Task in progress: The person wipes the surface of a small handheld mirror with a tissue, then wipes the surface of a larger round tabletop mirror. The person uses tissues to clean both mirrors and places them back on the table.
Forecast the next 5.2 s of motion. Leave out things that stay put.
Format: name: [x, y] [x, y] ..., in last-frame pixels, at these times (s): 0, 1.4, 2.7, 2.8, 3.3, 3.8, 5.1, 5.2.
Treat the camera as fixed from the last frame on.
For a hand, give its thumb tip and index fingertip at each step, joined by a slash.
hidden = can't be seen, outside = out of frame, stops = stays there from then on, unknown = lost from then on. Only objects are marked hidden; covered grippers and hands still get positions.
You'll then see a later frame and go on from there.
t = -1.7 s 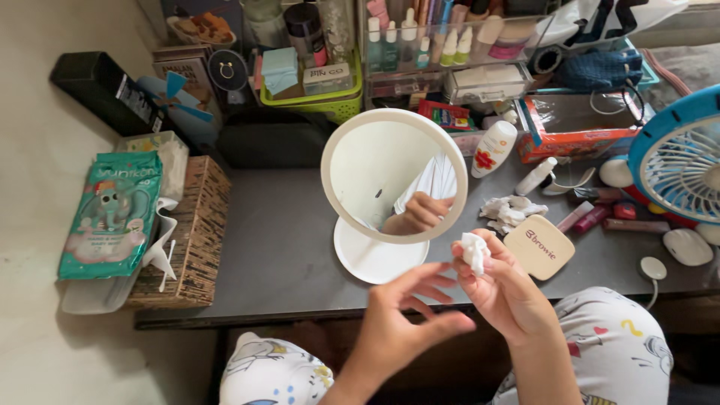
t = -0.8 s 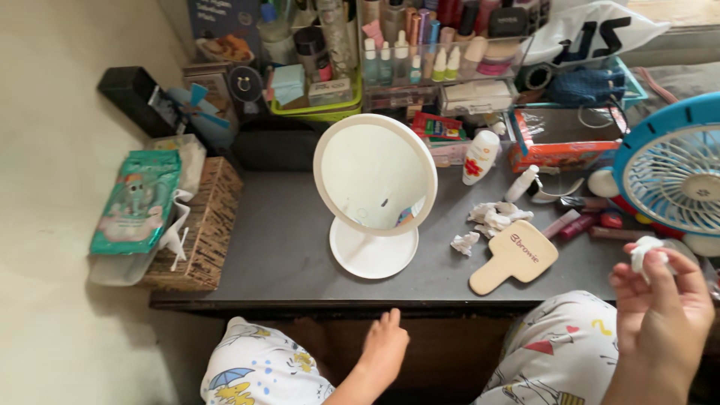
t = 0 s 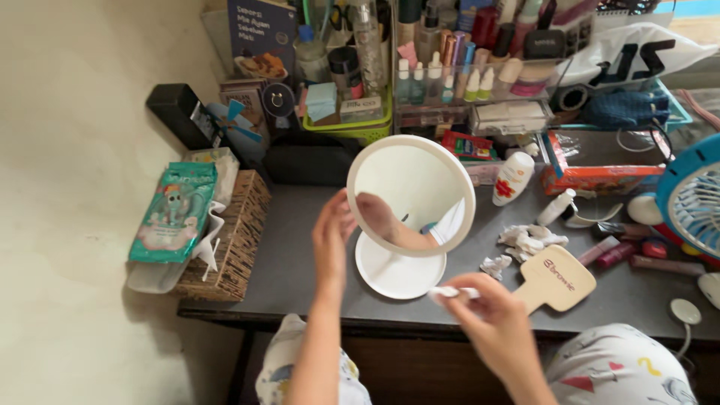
crumpled white tissue: [452, 294] [351, 211] hidden hidden hidden hidden [368, 191] [369, 202]
right hand: [444, 299]/[445, 293] [356, 235]/[352, 216] [381, 255]/[378, 243] [371, 249]/[366, 233] [354, 213]/[352, 201] [370, 184]/[373, 168] [358, 224]/[350, 206] [365, 236]/[358, 225]

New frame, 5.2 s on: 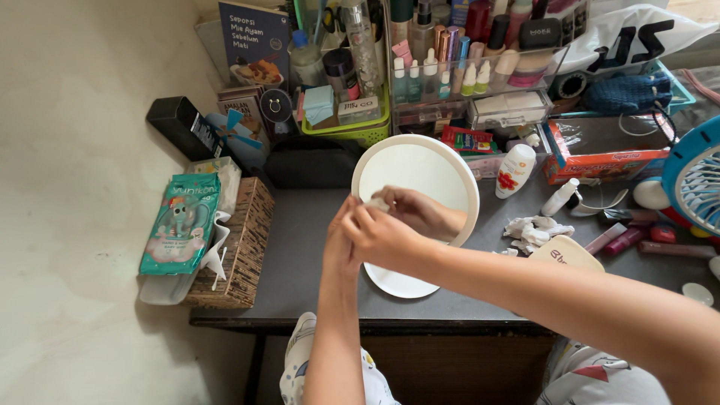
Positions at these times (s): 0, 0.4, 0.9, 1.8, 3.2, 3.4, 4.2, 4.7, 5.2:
round white tabletop mirror: [414, 202] [416, 201] [414, 198] [421, 199] [329, 171] [306, 164] [287, 162] [274, 170] [274, 170]
cream handheld mirror: [562, 259] [562, 259] [562, 259] [562, 259] [562, 259] [562, 259] [566, 271] [507, 220] [411, 192]
crumpled white tissue: [376, 206] [408, 258] [477, 282] [402, 234] [550, 240] [525, 237] [508, 250] stops
left hand: [350, 202]/[362, 195] [352, 200]/[365, 191] [348, 203]/[363, 202] [360, 206]/[380, 211] [344, 211]/[341, 202] [325, 203]/[326, 196] [314, 204]/[307, 196] [491, 284]/[467, 221] [411, 205]/[428, 229]
right hand: [373, 239]/[366, 229] [427, 278]/[424, 276] [488, 274]/[478, 264] [405, 265]/[401, 246] [559, 251]/[556, 238] [530, 241]/[525, 227] [581, 265]/[600, 262] [536, 212]/[545, 205] [452, 175]/[459, 163]

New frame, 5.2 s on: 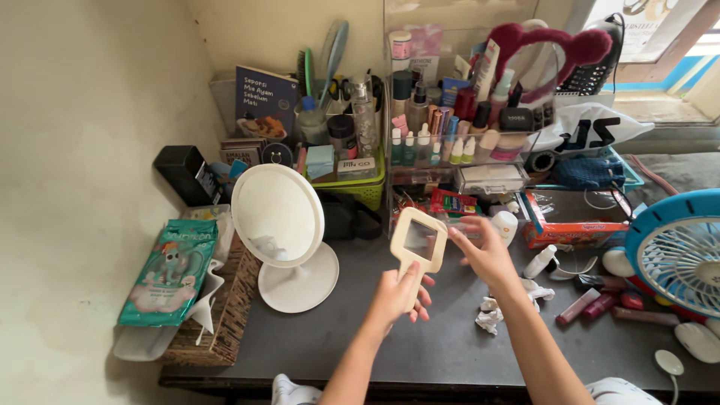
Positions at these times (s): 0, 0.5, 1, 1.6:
cream handheld mirror: [416, 249] [357, 267] [330, 278] [344, 270]
left hand: [414, 260]/[428, 283] [334, 289]/[328, 293] [308, 305]/[308, 314] [501, 334]/[503, 308]
right hand: [452, 233]/[458, 222] [383, 264]/[383, 262] [354, 274]/[360, 270] [531, 273]/[516, 247]

